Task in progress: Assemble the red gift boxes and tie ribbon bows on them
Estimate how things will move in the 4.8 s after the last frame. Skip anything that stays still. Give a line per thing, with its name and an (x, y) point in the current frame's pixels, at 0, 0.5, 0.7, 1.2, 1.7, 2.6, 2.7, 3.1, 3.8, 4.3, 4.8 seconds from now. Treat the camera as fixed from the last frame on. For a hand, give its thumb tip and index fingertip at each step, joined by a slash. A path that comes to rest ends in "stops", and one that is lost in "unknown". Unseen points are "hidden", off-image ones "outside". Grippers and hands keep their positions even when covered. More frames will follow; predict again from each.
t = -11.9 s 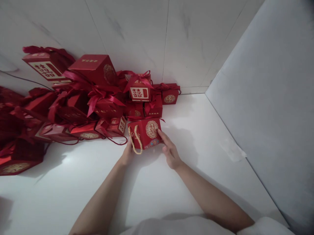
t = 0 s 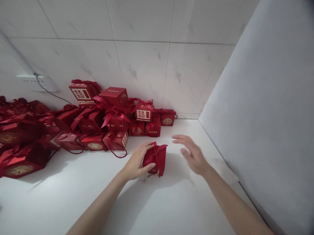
red gift box with gold rope handle: (155, 160) (152, 161) (154, 160) (156, 160) (160, 169) (155, 164) (155, 160) (153, 159) (156, 158) (160, 164) (157, 164)
left hand: (154, 163)/(154, 145) (152, 145)/(155, 138) (158, 156)/(159, 142) (159, 155)/(162, 144) (160, 170)/(161, 146) (151, 158)/(150, 160) (150, 152)/(148, 154) (151, 149)/(147, 148) (163, 167)/(154, 140) (158, 178)/(164, 144) (157, 154)/(155, 155)
right hand: (182, 148)/(176, 138) (160, 168)/(149, 164) (161, 169)/(160, 174) (171, 178)/(173, 187) (182, 161)/(180, 167) (164, 172)/(161, 177) (167, 167)/(162, 171) (165, 167)/(165, 171) (175, 163)/(175, 165) (176, 157)/(174, 161) (169, 164)/(177, 169)

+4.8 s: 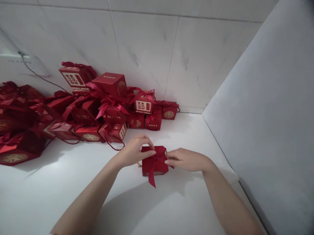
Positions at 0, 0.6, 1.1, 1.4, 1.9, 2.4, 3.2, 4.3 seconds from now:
red gift box with gold rope handle: (155, 161) (156, 162) (155, 162) (155, 164) (150, 166) (156, 164) (163, 140) (159, 148)
left hand: (155, 151)/(153, 152) (156, 158)/(155, 158) (153, 173)/(157, 151) (141, 152)/(146, 149) (148, 157)/(155, 157) (154, 179)/(155, 158) (149, 148)/(155, 150) (153, 141)/(156, 137)
right hand: (167, 162)/(175, 167) (170, 156)/(176, 162) (180, 157)/(181, 159) (166, 155)/(160, 154) (157, 167)/(156, 171) (171, 161)/(167, 161) (161, 151)/(170, 122) (173, 138)/(171, 131)

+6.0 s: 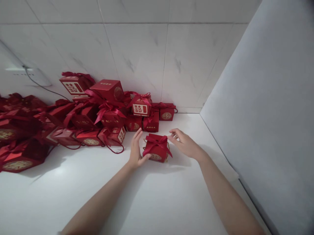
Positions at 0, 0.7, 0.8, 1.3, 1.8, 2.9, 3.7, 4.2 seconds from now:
red gift box with gold rope handle: (156, 148) (156, 148) (156, 149) (154, 144) (153, 143) (156, 144) (141, 142) (149, 152)
left hand: (151, 155)/(143, 134) (154, 160)/(148, 135) stops
right hand: (170, 137)/(170, 134) (159, 159)/(161, 135) (159, 159)/(162, 134) (161, 154)/(162, 138) (162, 151)/(165, 138) (166, 149)/(162, 140) (154, 178)/(160, 154) (170, 157)/(163, 144)

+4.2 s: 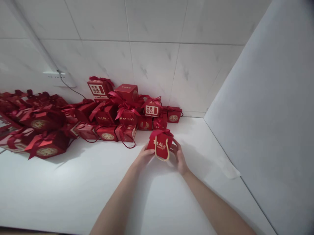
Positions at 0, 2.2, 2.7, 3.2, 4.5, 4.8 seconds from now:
red gift box with red cord handle: (127, 133) (127, 133) (127, 133) (126, 133) (162, 158) (161, 159)
right hand: (179, 149)/(172, 139) (171, 149)/(168, 152) (169, 147)/(165, 151) (168, 147)/(165, 152) (180, 145)/(176, 142) (172, 154)/(173, 145)

